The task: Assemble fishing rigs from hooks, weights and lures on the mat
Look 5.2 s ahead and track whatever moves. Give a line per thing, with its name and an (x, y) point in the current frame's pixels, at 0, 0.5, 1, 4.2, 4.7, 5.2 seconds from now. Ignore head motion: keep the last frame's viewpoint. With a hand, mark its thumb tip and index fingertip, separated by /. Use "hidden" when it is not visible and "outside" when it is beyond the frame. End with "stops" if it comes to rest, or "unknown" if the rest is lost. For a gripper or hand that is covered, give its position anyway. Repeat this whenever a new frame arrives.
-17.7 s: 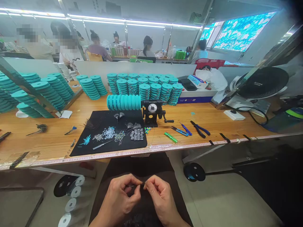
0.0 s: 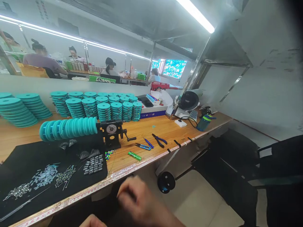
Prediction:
light blue-handled snips: (143, 147) (140, 144) outside (138, 153) stops
thin dark fishing line rig: hidden hidden hidden (93, 221) (93, 214) (91, 222)
right hand: (121, 188)/(124, 189) (144, 146)/(140, 146) (111, 224)/outside (95, 211)/(95, 215) (94, 211)/(94, 216) (93, 216)/(98, 222)

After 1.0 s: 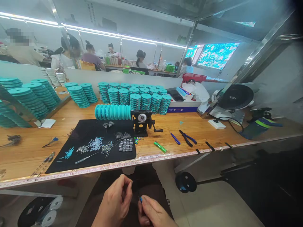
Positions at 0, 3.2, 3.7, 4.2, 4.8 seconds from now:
light blue-handled snips: (141, 200) (167, 145) stops
left hand: (130, 184)/(131, 190) (124, 190)/(119, 192) (126, 188)/(128, 191) (121, 183)/(119, 180) (121, 186)/(119, 181)
right hand: (142, 197)/(141, 212) (130, 182)/(129, 185) (129, 181)/(129, 185) (129, 185)/(132, 191) (129, 190)/(129, 195)

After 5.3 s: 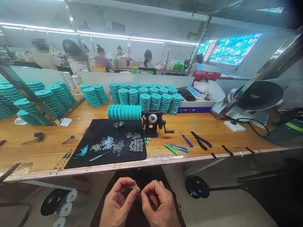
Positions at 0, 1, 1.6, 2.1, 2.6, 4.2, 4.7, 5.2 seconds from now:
thin teal rig sleeve: (135, 189) (138, 189) (135, 193) (134, 191) (138, 190) hidden hidden (154, 177)
left hand: (138, 188)/(135, 185) (141, 190)/(136, 185) (137, 191)/(137, 197) (136, 192)/(136, 196) (133, 189)/(137, 191) (97, 138)/(97, 135) (93, 127)/(92, 128) (111, 157)/(112, 158)
right hand: (142, 194)/(144, 201) (141, 190)/(144, 197) (145, 189)/(148, 198) (142, 190)/(146, 199) (141, 188)/(145, 196) unknown

